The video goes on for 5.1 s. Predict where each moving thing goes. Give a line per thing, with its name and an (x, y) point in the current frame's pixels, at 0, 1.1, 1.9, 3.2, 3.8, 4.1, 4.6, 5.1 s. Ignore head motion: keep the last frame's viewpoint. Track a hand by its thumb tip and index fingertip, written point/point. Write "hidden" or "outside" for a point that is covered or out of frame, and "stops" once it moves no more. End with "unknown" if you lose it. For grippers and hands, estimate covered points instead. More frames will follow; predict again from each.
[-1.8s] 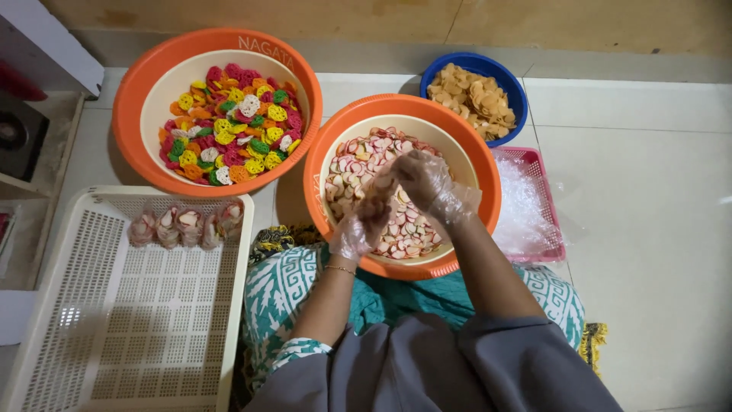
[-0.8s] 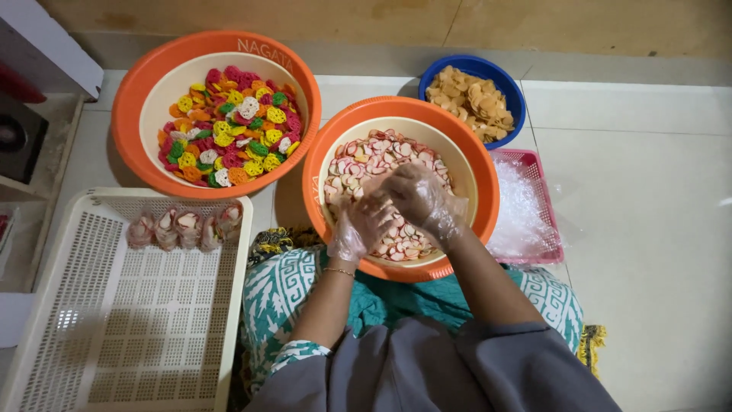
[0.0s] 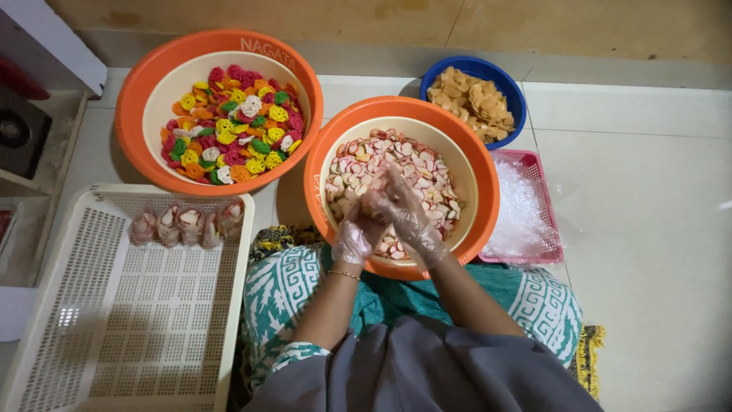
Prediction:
small clear plastic bag of pink-edged crackers: (375, 204) (414, 209) (131, 224) (113, 218) (78, 209) (79, 213) (142, 223) (142, 223)
left hand: (360, 193)/(372, 189) (408, 193)/(412, 195) (147, 220)/(145, 215) (71, 223)/(83, 222) (82, 220)/(92, 213) (114, 220)/(100, 218) (392, 214)/(391, 211) (549, 229)/(544, 229)
right hand: (371, 204)/(387, 167) (420, 187)/(412, 195) (163, 201)/(160, 199) (186, 201)/(182, 197) (152, 182)/(143, 171) (208, 165)/(198, 155) (426, 174)/(421, 167) (499, 231)/(498, 206)

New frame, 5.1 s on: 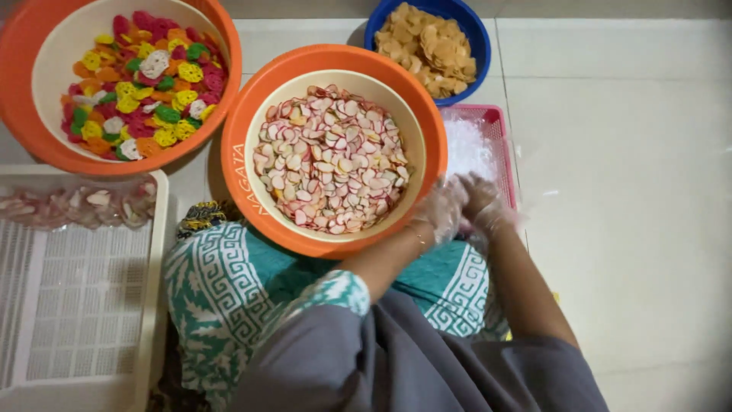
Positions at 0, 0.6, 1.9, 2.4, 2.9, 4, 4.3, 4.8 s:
small clear plastic bag for crackers: hidden (480, 207) (350, 189) (335, 183) (337, 190) (329, 187) (323, 186) (323, 184)
left hand: (485, 199)/(482, 199) (482, 196)/(483, 181) (343, 187)/(338, 180) (312, 176)/(308, 171) (313, 179)/(309, 176) (354, 193)/(316, 156) (332, 183)/(310, 154) (343, 185)/(314, 157)
right hand: (459, 202)/(458, 176) (475, 196)/(475, 194) (365, 183)/(368, 181) (350, 183)/(352, 172) (364, 178)/(361, 169) (354, 174)/(359, 166) (349, 235)/(367, 217) (368, 204)/(370, 197)

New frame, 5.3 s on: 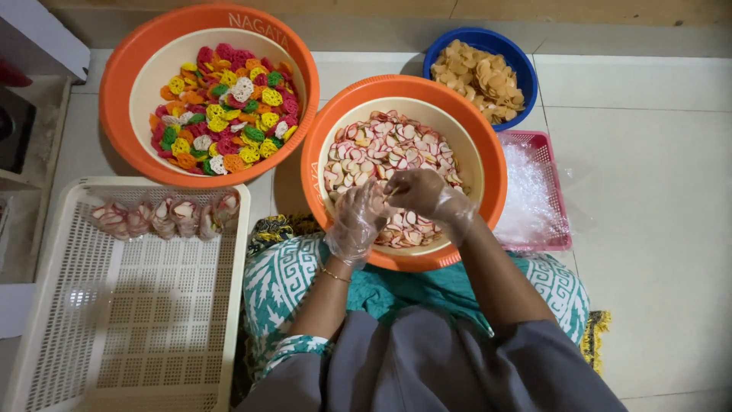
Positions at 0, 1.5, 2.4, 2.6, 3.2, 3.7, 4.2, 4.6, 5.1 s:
small clear plastic bag for crackers: (377, 203) (375, 200) (365, 190) (364, 189) (363, 191) (365, 193) (365, 192) stops
left hand: (389, 212)/(374, 179) (396, 209)/(360, 173) (340, 179)/(353, 177) (340, 177)/(353, 175) (337, 176)/(352, 176) (334, 179)/(351, 179) (338, 178)/(354, 185) (337, 174)/(355, 185) (335, 174)/(355, 173)
right hand: (388, 208)/(385, 193) (396, 193)/(392, 193) (398, 236)/(404, 211) (386, 241)/(392, 221) (423, 179)/(425, 181) (396, 163)/(395, 158) (396, 162)/(388, 156) (391, 165)/(384, 162) (388, 181)/(391, 168)

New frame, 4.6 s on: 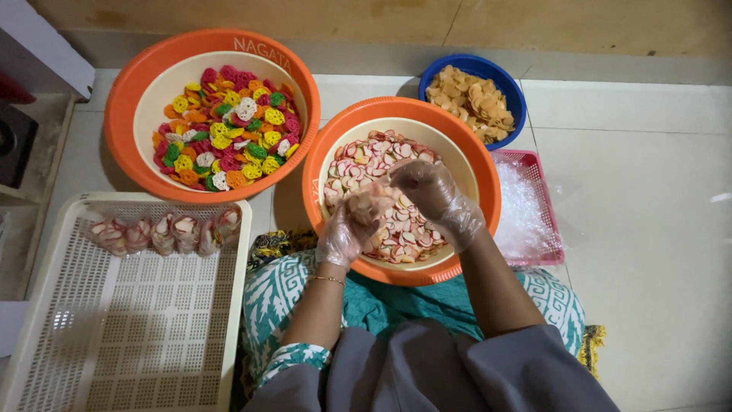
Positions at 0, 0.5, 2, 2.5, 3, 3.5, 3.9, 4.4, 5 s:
right hand: (393, 182)/(386, 178) (388, 197)/(391, 184) (391, 193)/(387, 176) (425, 173)/(425, 163) (388, 256)/(393, 240) (405, 220)/(403, 215) (393, 176)/(395, 168) (384, 190)/(381, 182) (399, 171)/(391, 169)

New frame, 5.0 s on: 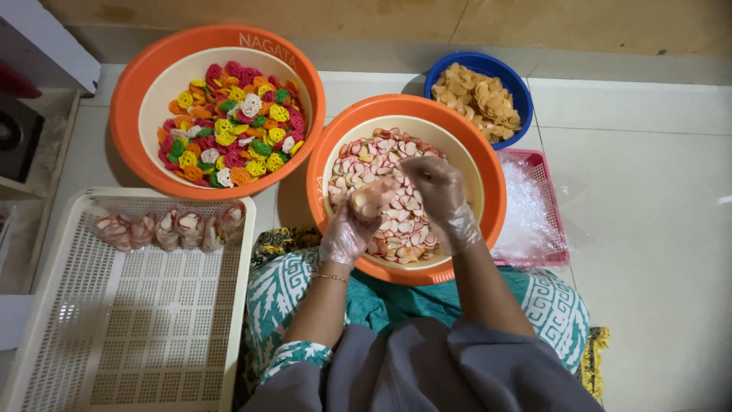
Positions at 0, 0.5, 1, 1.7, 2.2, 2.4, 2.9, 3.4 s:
small clear plastic bag for crackers: (367, 203) (366, 206) (366, 203) (370, 206) (374, 209) (373, 207) (371, 205) (390, 213)
left hand: (348, 192)/(362, 193) (346, 190)/(359, 192) (342, 190)/(354, 193) (342, 194)/(353, 194) (346, 196)/(358, 198) (347, 195)/(360, 196) (348, 194)/(362, 193) (369, 199)/(372, 199)
right hand: (406, 172)/(397, 170) (385, 239)/(390, 219) (397, 239)/(398, 237) (406, 210)/(411, 205) (409, 211)/(410, 193) (401, 202)/(405, 183) (389, 211)/(388, 197) (394, 198)/(394, 199)

